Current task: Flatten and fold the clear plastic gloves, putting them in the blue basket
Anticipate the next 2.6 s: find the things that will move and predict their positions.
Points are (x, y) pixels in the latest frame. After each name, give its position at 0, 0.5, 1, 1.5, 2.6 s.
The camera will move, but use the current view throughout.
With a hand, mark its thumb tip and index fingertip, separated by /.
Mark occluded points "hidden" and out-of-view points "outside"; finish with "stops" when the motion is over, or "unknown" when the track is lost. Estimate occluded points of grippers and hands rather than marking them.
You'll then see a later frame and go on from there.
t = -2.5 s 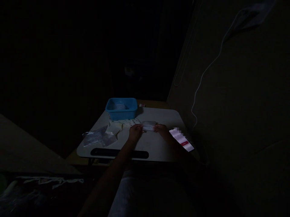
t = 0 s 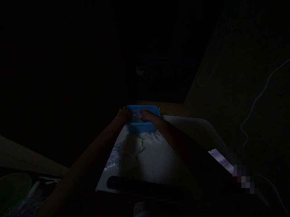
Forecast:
clear plastic glove: (128, 162) (128, 162) (128, 162) (128, 162) (170, 168)
left hand: (131, 120)/(129, 119) (128, 110)/(128, 112) (132, 138)/(133, 129) (159, 150)/(159, 147) (174, 151)/(173, 153)
right hand: (140, 120)/(139, 118) (151, 108)/(148, 105) (168, 141)/(163, 137) (179, 148)/(174, 144) (181, 154)/(176, 145)

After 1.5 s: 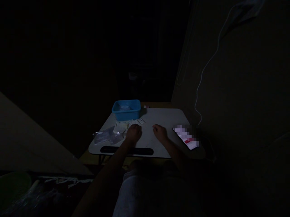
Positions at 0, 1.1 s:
clear plastic glove: (116, 137) (142, 135)
left hand: (140, 130)/(140, 130) (145, 124)/(145, 127)

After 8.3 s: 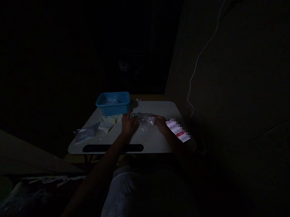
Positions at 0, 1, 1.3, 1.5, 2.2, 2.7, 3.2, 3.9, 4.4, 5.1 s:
clear plastic glove: (145, 121) (146, 130) (146, 127) (147, 127) (145, 126) (147, 130) (147, 131) (146, 128) stops
left hand: (136, 121)/(138, 116) (129, 132)/(134, 131) (134, 126)/(132, 128) (134, 126)/(132, 129) (127, 124)/(128, 122) (138, 126)/(141, 130) (140, 137)/(141, 130) (140, 128)/(141, 122) (142, 128)/(140, 118) (140, 123)/(140, 121)
right hand: (152, 117)/(150, 118) (157, 134)/(154, 135) (158, 125)/(154, 126) (159, 125)/(156, 124) (162, 132)/(159, 130) (159, 134)/(156, 129) (155, 135)/(151, 136) (152, 129)/(149, 125) (150, 124)/(147, 120) (152, 124)/(148, 122)

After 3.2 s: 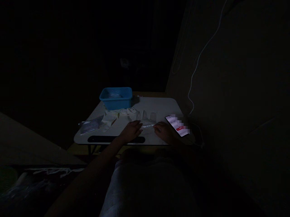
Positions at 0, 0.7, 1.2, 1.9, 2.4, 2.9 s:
left hand: (141, 130)/(143, 125) (141, 122)/(142, 117) (143, 122)/(142, 113) (141, 117)/(141, 116) (145, 116)/(142, 110) (133, 113)/(133, 113)
right hand: (155, 129)/(152, 129) (152, 124)/(150, 119) (151, 119)/(148, 115) (153, 119)/(149, 117) (153, 118)/(149, 118) (159, 115)/(155, 113)

